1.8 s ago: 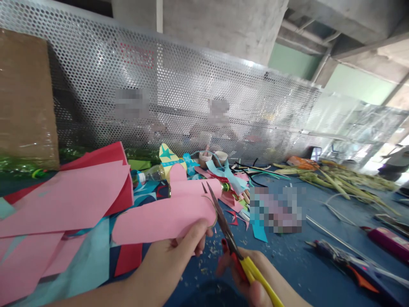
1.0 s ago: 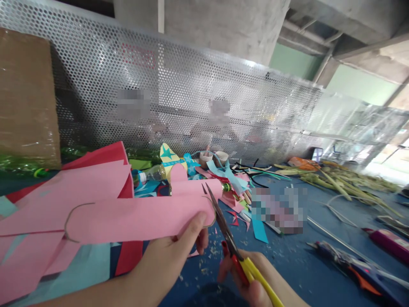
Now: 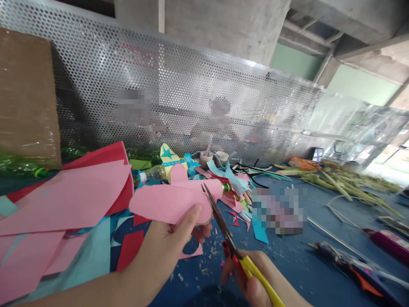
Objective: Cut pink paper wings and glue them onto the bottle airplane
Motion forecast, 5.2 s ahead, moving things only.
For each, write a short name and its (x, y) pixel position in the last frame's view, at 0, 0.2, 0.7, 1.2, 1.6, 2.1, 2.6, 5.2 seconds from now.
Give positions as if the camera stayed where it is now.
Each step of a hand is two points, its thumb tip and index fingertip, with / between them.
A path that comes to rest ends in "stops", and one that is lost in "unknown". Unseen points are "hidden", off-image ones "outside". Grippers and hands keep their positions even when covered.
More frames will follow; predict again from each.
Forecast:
scissors with red and yellow handles: (236, 253) (235, 252) (235, 254) (234, 252) (232, 248) (232, 248) (232, 246) hidden
pink paper wing with rounded ends: (171, 206) (165, 204) (171, 209) (174, 211) (173, 210) (173, 210) (184, 204) (184, 200)
left hand: (201, 206)/(204, 222) (203, 207)/(209, 223) (207, 215)/(213, 230) (209, 215)/(213, 228) (213, 217)/(214, 233) (212, 217)/(213, 232) (211, 208)/(208, 220) (204, 209)/(209, 223)
right hand: (247, 282)/(230, 294) (246, 280)/(224, 288) (253, 295)/(216, 278) (250, 291)/(216, 275) (241, 284)/(212, 274) (260, 285)/(216, 281) (248, 284)/(219, 284) unknown

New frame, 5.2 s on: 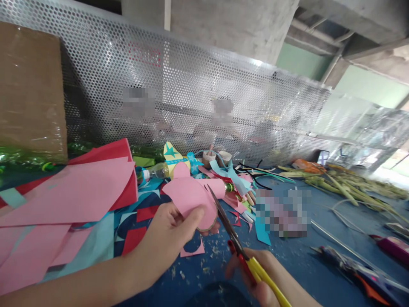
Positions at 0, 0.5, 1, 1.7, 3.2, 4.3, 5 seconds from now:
scissors with red and yellow handles: hidden (239, 248) (240, 244) (250, 246) (246, 232) stops
pink paper wing with rounded ends: (188, 198) (189, 198) (189, 198) (198, 212) (232, 244) (218, 235) (215, 232)
left hand: (208, 207)/(212, 221) (210, 208)/(209, 225) (213, 207)/(217, 222) (213, 224)/(214, 250) (229, 243)/(224, 236) (211, 219)/(215, 223) (215, 217)/(209, 218)

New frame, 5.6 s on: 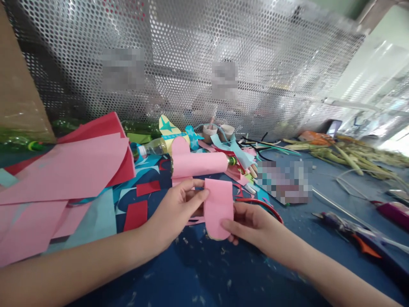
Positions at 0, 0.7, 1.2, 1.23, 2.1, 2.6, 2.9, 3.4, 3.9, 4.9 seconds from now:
pink paper wing with rounded ends: (219, 205) (220, 204) (218, 209) (217, 209) (227, 230) (226, 241) (221, 234) (223, 218) (230, 237) (240, 221)
left hand: (213, 190)/(212, 187) (214, 191)/(215, 189) (218, 194)/(213, 191) (218, 194)/(212, 192) (222, 208)/(226, 220) (227, 215)/(229, 234) (224, 211)/(223, 217) (223, 202)/(216, 213) (224, 204)/(225, 198) (221, 197)/(219, 197)
right hand: (216, 224)/(215, 226) (219, 229)/(222, 229) (216, 235)/(221, 233) (216, 235)/(221, 234) (236, 221)/(228, 205) (236, 215)/(239, 225) (229, 209)/(233, 220) (238, 185)/(235, 199) (227, 198)/(232, 213) (238, 198)/(231, 196)

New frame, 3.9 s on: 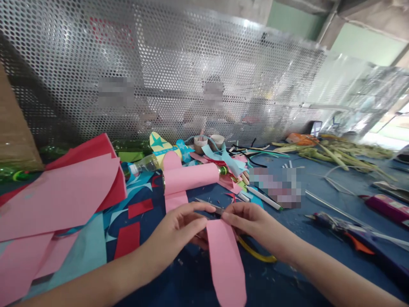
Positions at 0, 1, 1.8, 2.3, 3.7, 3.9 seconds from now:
pink paper wing with rounded ends: (224, 254) (231, 237) (251, 251) (225, 232) (214, 234) (212, 231)
left hand: (215, 220)/(217, 213) (211, 212)/(211, 213) (216, 243)/(223, 225) (215, 229)/(220, 225) (213, 222)/(210, 216) (212, 219)/(208, 212)
right hand: (218, 213)/(226, 227) (227, 212)/(223, 209) (236, 226)/(232, 214) (225, 225)/(233, 219) (217, 224)/(226, 227) (217, 225)/(224, 228)

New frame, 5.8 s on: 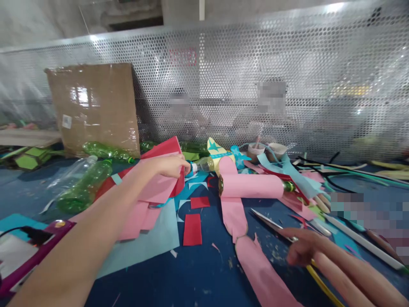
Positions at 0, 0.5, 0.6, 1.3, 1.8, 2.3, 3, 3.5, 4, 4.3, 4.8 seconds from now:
large pink paper sheet: (160, 183) (155, 182) (156, 177) (305, 165) (292, 222) (291, 277) (290, 242) (295, 247) (313, 289) (319, 300) outside
left hand: (180, 176)/(189, 176) (171, 176)/(170, 173) (176, 169)/(175, 167) (257, 201)/(265, 184) (253, 267)/(275, 239) (277, 212)/(265, 209) (243, 180)/(243, 177) (247, 188)/(245, 180) (265, 222)/(273, 202) (271, 231)/(277, 208) (279, 221)/(273, 231)

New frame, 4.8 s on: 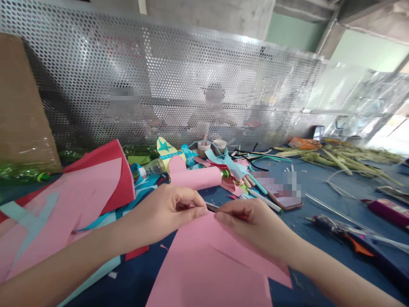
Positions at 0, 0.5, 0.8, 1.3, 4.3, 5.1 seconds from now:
scissors with red and yellow handles: (215, 208) (215, 208) (215, 208) (215, 208) hidden (244, 183)
large pink paper sheet: (212, 269) (191, 250) (184, 250) (146, 263) (199, 203) (176, 187)
left hand: (206, 210)/(204, 220) (185, 188)/(181, 189) (181, 183)/(177, 183) (168, 193)/(167, 192) (212, 159)/(215, 169) (185, 120)/(184, 125)
right hand: (217, 216)/(222, 233) (229, 210)/(238, 222) (223, 203)/(234, 217) (214, 277)/(209, 273) unknown

